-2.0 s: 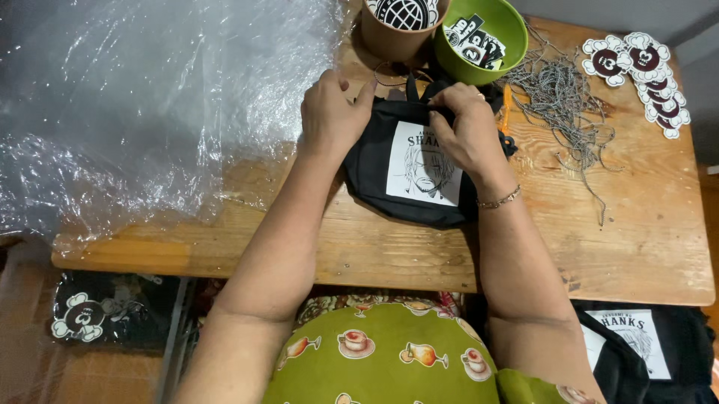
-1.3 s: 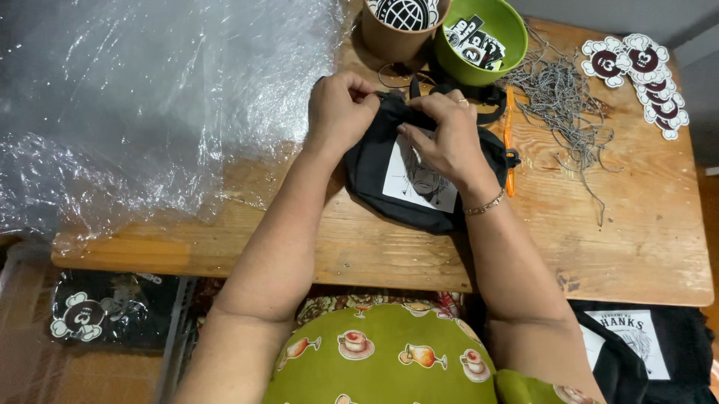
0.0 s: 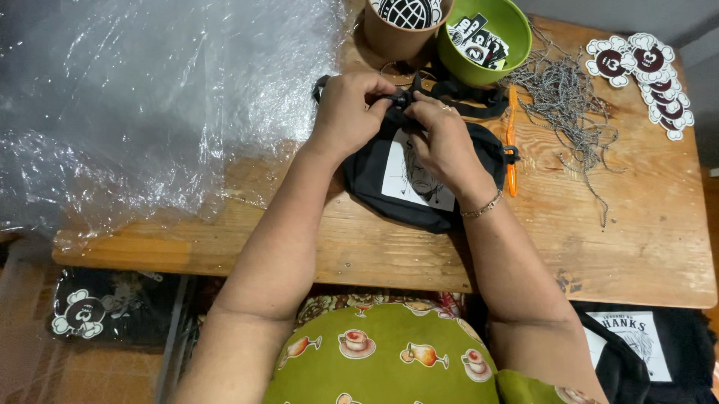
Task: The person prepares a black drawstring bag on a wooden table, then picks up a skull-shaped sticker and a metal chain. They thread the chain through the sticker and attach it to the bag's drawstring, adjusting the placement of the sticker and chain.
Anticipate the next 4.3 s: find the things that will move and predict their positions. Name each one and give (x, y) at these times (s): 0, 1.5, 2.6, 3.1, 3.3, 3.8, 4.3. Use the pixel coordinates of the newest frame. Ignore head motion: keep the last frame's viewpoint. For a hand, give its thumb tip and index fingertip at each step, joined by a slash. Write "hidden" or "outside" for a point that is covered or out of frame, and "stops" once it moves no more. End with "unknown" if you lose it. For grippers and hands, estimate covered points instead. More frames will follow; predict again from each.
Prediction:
black bag with white Shanks print: (420, 168) (422, 169) (422, 177) (427, 179) (425, 179) (428, 182) (425, 175)
left hand: (389, 101)/(397, 92) (392, 118)/(400, 97) (392, 116)/(386, 115) (390, 120)/(389, 115) (383, 116)/(392, 108) (380, 124)/(402, 130) (389, 112)/(407, 122)
right hand: (417, 134)/(405, 122) (408, 127)/(410, 113) (414, 130)/(412, 121) (411, 140)/(409, 126) (412, 139)/(409, 131) (409, 147)/(409, 139) (416, 141)/(414, 133)

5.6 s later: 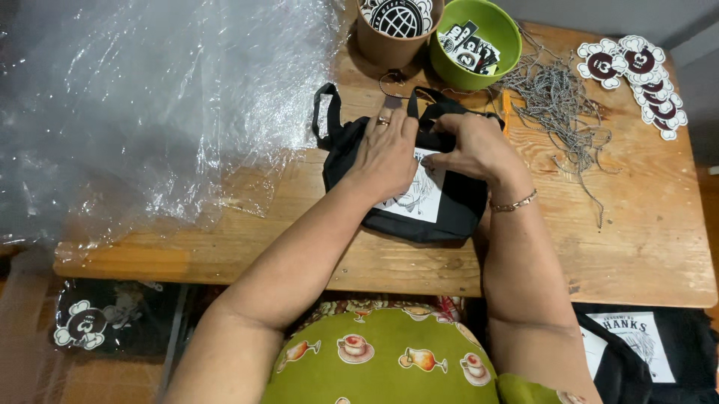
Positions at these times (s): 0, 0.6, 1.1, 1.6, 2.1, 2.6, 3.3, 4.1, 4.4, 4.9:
left hand: (412, 157)/(411, 135) (413, 157)/(417, 144) (414, 157)/(423, 150) (404, 149)/(422, 141) (414, 153)/(417, 146) (415, 155)/(417, 144) (409, 155)/(419, 145) (410, 111)/(418, 112) (407, 110)/(412, 113) (432, 150)/(426, 109)
right hand: (427, 158)/(432, 135) (440, 125)/(456, 135) (435, 126)/(449, 130) (465, 96)/(476, 89) (425, 130)/(443, 127) (435, 114)/(450, 93) (478, 88)/(480, 83) (481, 93)/(477, 69) (472, 126)/(466, 122) (425, 114)/(428, 103)

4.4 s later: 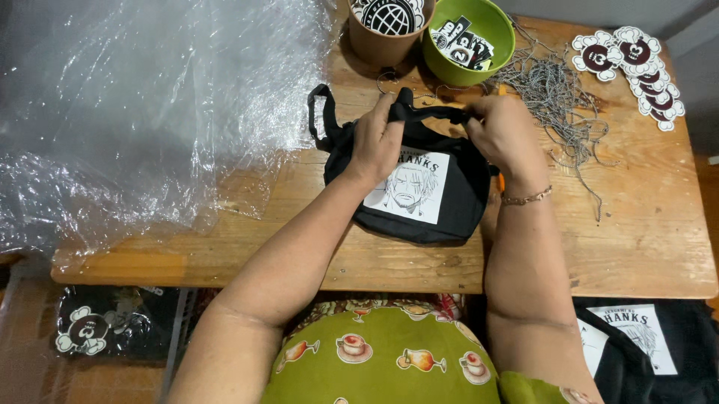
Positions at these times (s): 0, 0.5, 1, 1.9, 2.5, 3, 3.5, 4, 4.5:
black bag with white Shanks print: (409, 182) (409, 188) (405, 187) (403, 197) (410, 197) (397, 198) (402, 204) (409, 193) (404, 181)
left hand: (401, 108)/(407, 110) (427, 147)/(420, 107) (420, 108)/(412, 105) (416, 153)/(412, 144) (422, 153)/(414, 143) (421, 144)/(408, 137) (420, 175)/(414, 139) (397, 149)/(395, 139) (394, 136)/(389, 121)
right hand: (467, 122)/(461, 118) (418, 112)/(421, 101) (423, 134)/(424, 130) (436, 124)/(437, 132) (428, 134)/(419, 138) (412, 174)/(407, 146) (419, 170)/(418, 171) (423, 145)/(425, 157) (420, 131)/(423, 143)

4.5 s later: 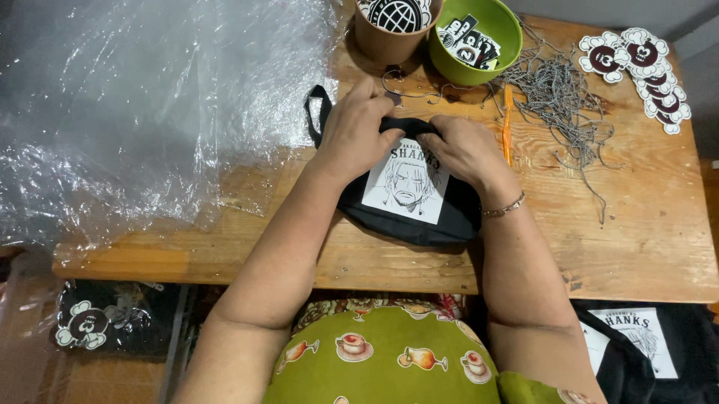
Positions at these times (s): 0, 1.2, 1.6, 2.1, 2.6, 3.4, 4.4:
black bag with white Shanks print: (408, 181) (413, 187) (413, 184) (412, 188) (422, 186) (418, 194) (417, 185)
left hand: (398, 135)/(393, 120) (391, 143)/(386, 135) (397, 131)/(391, 124) (404, 156)/(389, 143) (416, 152)/(420, 140) (409, 162)/(410, 148) (414, 151)/(425, 140)
right hand: (424, 130)/(428, 143) (419, 133)/(425, 128) (418, 146)/(421, 131) (412, 151)/(414, 136) (437, 113)/(443, 142) (462, 112)/(460, 93) (464, 115)/(478, 119)

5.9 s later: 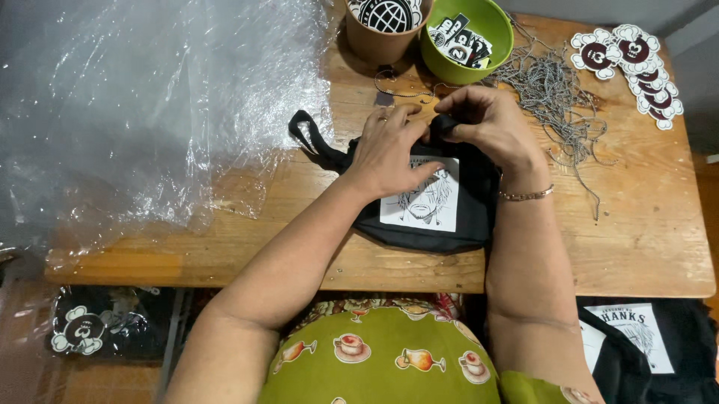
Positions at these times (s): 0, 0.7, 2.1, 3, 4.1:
black bag with white Shanks print: (420, 193) (421, 192) (396, 197) (412, 201) (415, 188)
left hand: (437, 167)/(425, 140) (418, 132)/(413, 106) (382, 131)/(387, 113) (365, 152)/(385, 151) (393, 152)/(384, 142)
right hand: (444, 137)/(436, 106) (455, 146)/(446, 126) (419, 159)/(416, 143) (426, 159)/(432, 150) (429, 142)/(420, 125)

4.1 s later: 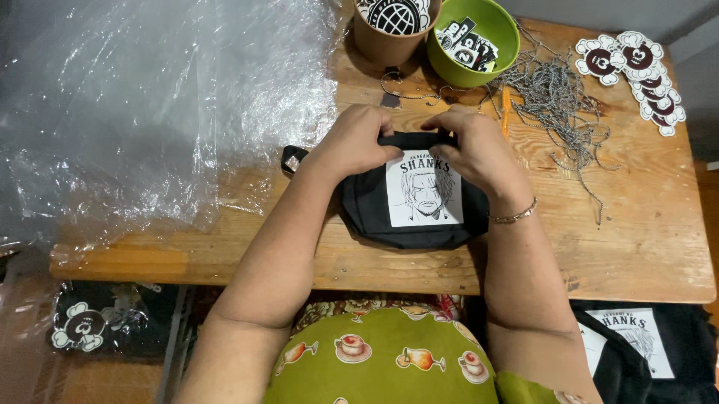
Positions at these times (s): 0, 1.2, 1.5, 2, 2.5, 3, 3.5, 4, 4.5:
black bag with white Shanks print: (419, 190) (413, 205) (413, 207) (413, 205) (422, 184) stops
left hand: (398, 154)/(389, 144) (411, 157)/(397, 151) (414, 157)/(410, 140) (409, 158)/(406, 132) (414, 147)/(418, 99) (438, 186)/(424, 113) (447, 182)/(418, 112) (446, 176)/(424, 114) (449, 175)/(419, 116)
right hand: (434, 145)/(426, 128) (408, 170)/(414, 161) (407, 174)/(415, 170) (398, 170)/(399, 160) (421, 147)/(422, 137) (409, 148)/(405, 141) (412, 151)/(394, 138) (431, 145)/(433, 137) (443, 140)/(453, 134)

